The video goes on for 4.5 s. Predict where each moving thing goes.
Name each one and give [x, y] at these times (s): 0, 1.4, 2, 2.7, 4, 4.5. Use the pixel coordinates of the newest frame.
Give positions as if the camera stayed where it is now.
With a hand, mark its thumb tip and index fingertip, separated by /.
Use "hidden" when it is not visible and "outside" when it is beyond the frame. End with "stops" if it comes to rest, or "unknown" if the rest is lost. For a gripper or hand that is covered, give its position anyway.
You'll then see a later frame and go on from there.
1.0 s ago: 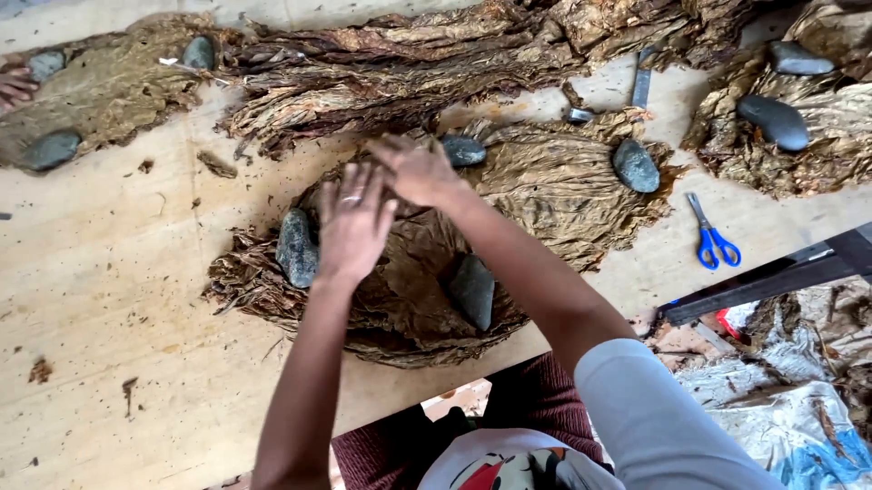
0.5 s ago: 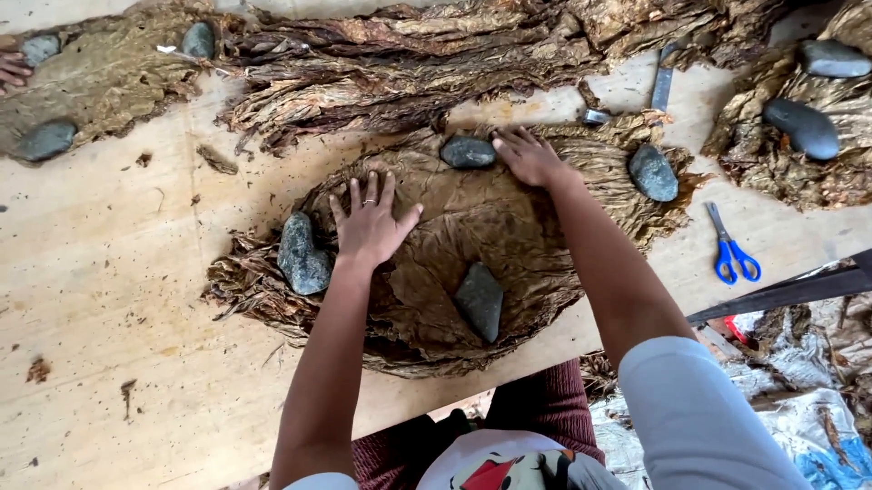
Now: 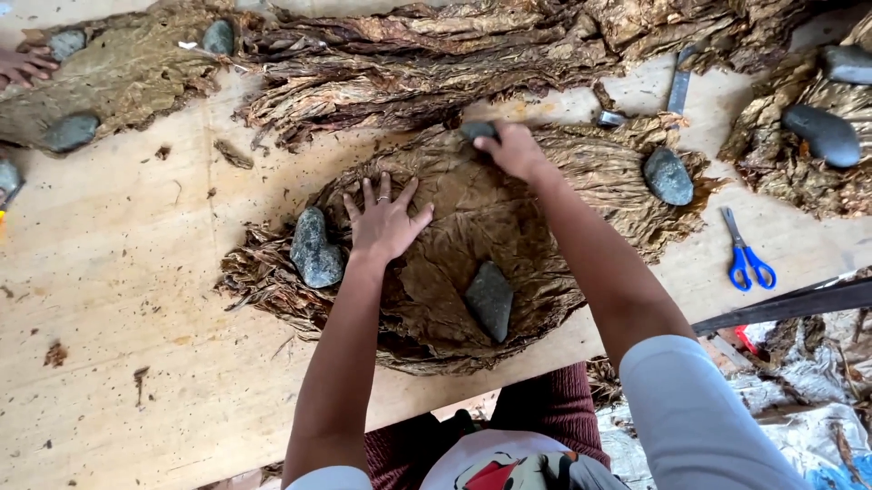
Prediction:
dark oval stone: [480, 132] [453, 165] stops
long dried tobacco leaf: hidden hidden hidden hidden [400, 37] [360, 1]
left hand: [439, 201]/[415, 184] [436, 204]/[414, 180] [441, 209]/[412, 171] [457, 305]/[440, 237] [444, 296]/[432, 232] [440, 296]/[431, 233]
right hand: [469, 151]/[482, 139] [475, 201]/[492, 152] [457, 306]/[464, 243] [437, 218]/[438, 169] [396, 84]/[388, 72] [374, 3]/outside

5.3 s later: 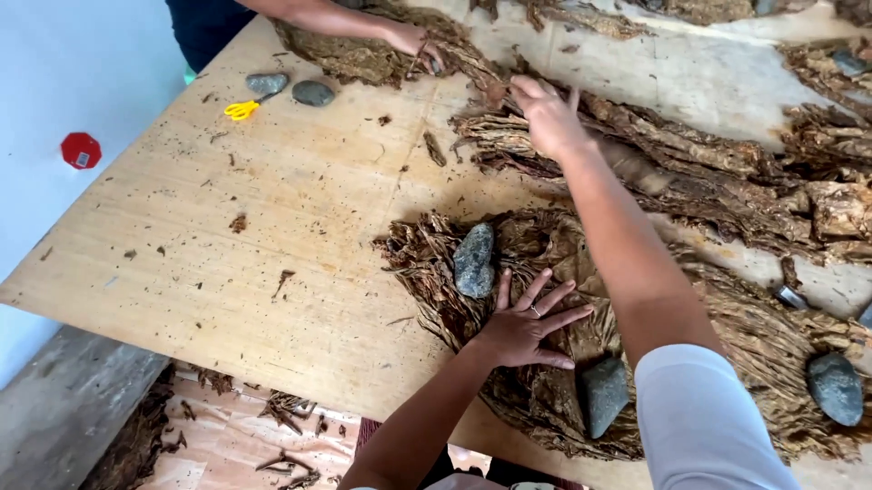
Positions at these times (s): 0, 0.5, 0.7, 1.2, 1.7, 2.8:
long dried tobacco leaf: [579, 116] [524, 66] [532, 85] [494, 117] [517, 120] [511, 286]
left hand: [574, 364]/[590, 307] [572, 378]/[587, 312] [561, 328]/[575, 295] [316, 199]/[304, 167] [353, 236]/[348, 211] [491, 396]/[492, 379]
right hand: [556, 136]/[509, 93] [615, 119]/[557, 69] [638, 127]/[595, 84] [597, 163]/[589, 122] [565, 192]/[541, 144] [524, 363]/[508, 377]

